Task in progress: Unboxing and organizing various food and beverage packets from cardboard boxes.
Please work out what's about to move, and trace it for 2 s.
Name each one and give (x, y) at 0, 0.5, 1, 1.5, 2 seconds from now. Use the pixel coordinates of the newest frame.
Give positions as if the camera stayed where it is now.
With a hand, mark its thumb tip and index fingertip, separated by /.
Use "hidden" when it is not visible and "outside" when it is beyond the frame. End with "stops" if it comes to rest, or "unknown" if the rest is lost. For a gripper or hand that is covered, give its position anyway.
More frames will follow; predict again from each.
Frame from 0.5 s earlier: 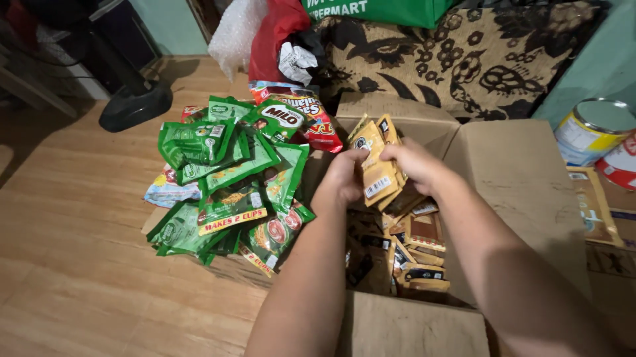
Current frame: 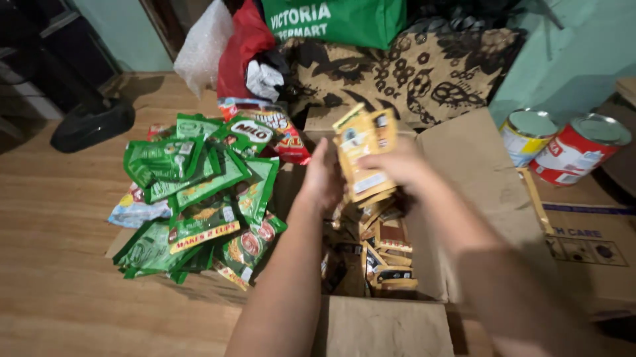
bunch of yellow coffee sachets: (366, 157) (596, 185) (557, 198) (563, 201) (563, 201)
brown-gold coffee sachet: hidden (368, 205) (378, 201) (369, 204) (356, 197)
left hand: (327, 142)/(354, 149) (360, 167)/(362, 177) (370, 186)/(366, 192) (353, 179)/(345, 180) (341, 162)/(334, 169)
right hand: (364, 162)/(364, 153) (596, 184)/(588, 189) (563, 191)/(585, 202) (439, 156)/(446, 138) (372, 220)/(374, 188)

